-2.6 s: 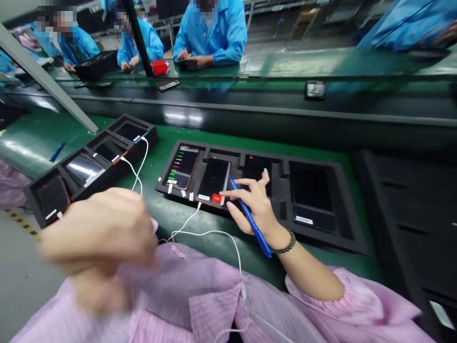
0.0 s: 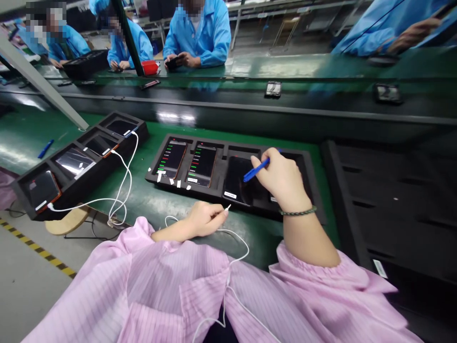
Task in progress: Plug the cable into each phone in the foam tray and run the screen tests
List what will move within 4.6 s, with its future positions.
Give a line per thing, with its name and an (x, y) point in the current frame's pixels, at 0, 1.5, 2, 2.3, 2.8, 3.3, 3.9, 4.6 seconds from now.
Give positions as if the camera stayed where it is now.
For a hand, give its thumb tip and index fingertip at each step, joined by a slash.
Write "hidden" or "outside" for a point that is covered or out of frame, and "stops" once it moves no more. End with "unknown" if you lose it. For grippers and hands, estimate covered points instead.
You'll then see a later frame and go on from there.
blue pen: (257, 170) (273, 168) (256, 183) (257, 180) (299, 181) (303, 179) (307, 195) (309, 195)
dark smartphone with white label: (298, 171) (298, 171) (298, 171) (298, 171) (285, 178) (285, 175) (285, 184) (285, 189)
left hand: (225, 212)/(216, 224) (232, 259)/(261, 277) (236, 192)/(229, 191) (235, 188)/(231, 191) (235, 181)/(245, 172) (234, 165)/(239, 151) (237, 179)/(239, 163) (232, 190)/(235, 177)
right hand: (252, 161)/(258, 165) (264, 150)/(263, 163) (247, 175)/(256, 176) (246, 173)/(257, 175) (286, 176)/(297, 180) (284, 173)/(303, 175) (292, 183)/(308, 190) (299, 189)/(311, 192)

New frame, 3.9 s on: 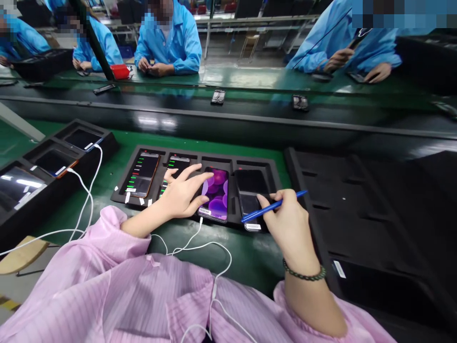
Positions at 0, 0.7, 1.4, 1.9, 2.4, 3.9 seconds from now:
blue pen: (273, 206) (275, 205) (292, 202) (297, 206) (225, 209) (261, 241)
left hand: (208, 195)/(211, 176) (203, 209)/(208, 192) (204, 230)/(215, 213) (215, 224)/(218, 192) (197, 215)/(205, 188) (200, 224)/(204, 220)
right hand: (260, 194)/(274, 200) (267, 199)/(276, 201) (277, 192)/(290, 201) (284, 190)/(294, 202) (217, 192)/(216, 194) (243, 212)/(224, 213)

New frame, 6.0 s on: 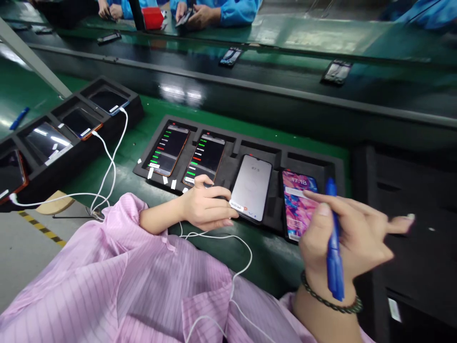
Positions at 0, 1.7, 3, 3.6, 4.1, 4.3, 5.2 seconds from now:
blue pen: (334, 240) hidden (286, 239) (302, 254) (271, 245) (265, 235) (350, 199)
white earphone cable: (248, 248) (248, 248) (248, 248) (248, 248) (247, 248) (246, 249) (268, 287)
left hand: (230, 223)/(233, 216) (235, 222)/(242, 204) (230, 215)/(239, 183) (230, 219)/(215, 215) (235, 214)/(218, 219) (232, 213)/(218, 220) (292, 253)/(296, 265)

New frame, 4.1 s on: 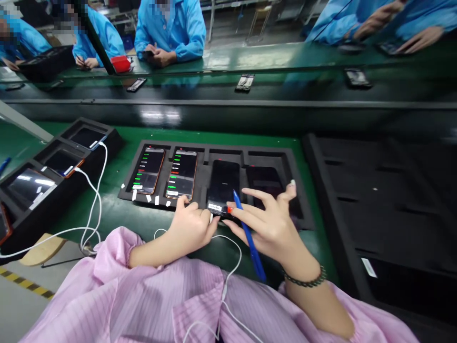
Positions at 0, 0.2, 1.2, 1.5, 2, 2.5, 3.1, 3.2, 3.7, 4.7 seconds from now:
blue pen: (249, 236) (244, 229) (303, 182) (290, 175) (289, 175) (296, 175) (331, 246) (329, 243) (341, 223) (315, 209)
white earphone cable: (238, 247) (238, 248) (268, 284) (286, 284) (295, 280) (304, 281) (302, 280) (300, 277) (289, 266) (288, 269)
left hand: (217, 216)/(205, 224) (214, 216)/(206, 225) (273, 241)/(277, 250) (273, 238)/(270, 247) (270, 234)/(272, 241) (270, 242)/(271, 235) outside (263, 341)/outside (270, 304)/(267, 315) (275, 308)/(254, 300)
right hand: (227, 216)/(228, 215) (225, 214)/(227, 212) (282, 167)/(273, 169) (268, 162)/(264, 166) (273, 162)/(269, 168) (285, 160)/(277, 170) (299, 216)/(277, 220) (301, 215)/(280, 220) (310, 196)/(291, 209) (294, 191)/(287, 197)

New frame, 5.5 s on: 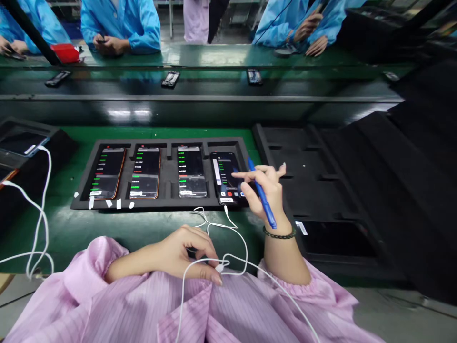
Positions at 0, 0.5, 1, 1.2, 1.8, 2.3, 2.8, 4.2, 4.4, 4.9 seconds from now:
blue pen: (262, 194) (270, 197) (284, 207) (285, 208) (282, 204) (264, 199) (279, 203) stops
white earphone cable: (245, 245) (245, 246) (245, 246) (245, 246) (245, 247) (245, 246) (246, 247) (246, 250) (245, 250) (231, 245)
right hand: (241, 183)/(243, 187) (250, 184)/(246, 188) (269, 186)/(248, 193) (272, 186)/(250, 194) (263, 187)/(248, 192) (241, 189)/(238, 188) (259, 189)/(245, 190) (268, 186)/(250, 191) (268, 186)/(252, 191) unknown

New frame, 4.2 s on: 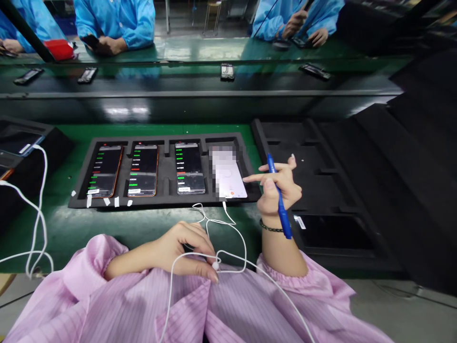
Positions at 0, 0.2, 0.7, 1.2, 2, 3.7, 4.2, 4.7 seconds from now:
blue pen: (279, 196) (278, 196) (278, 196) (277, 196) (261, 199) hidden hidden (300, 203)
white earphone cable: (244, 245) (244, 245) (229, 240) (233, 239) (242, 238) (185, 270) (130, 270) (102, 249)
black foam tray with four phones: (167, 171) (167, 171) (167, 171) (167, 171) (167, 171) hidden (172, 173) (160, 182)
dark smartphone with white label: (228, 172) (228, 172) (228, 172) (228, 172) (228, 172) (228, 172) (220, 167) (225, 176)
left hand: (225, 293)/(212, 272) (225, 293)/(213, 274) (217, 287)/(210, 273) (211, 292)/(209, 268) (224, 278)/(222, 273) (177, 241)/(161, 269) (75, 206)/(86, 220) (60, 200)/(66, 211)

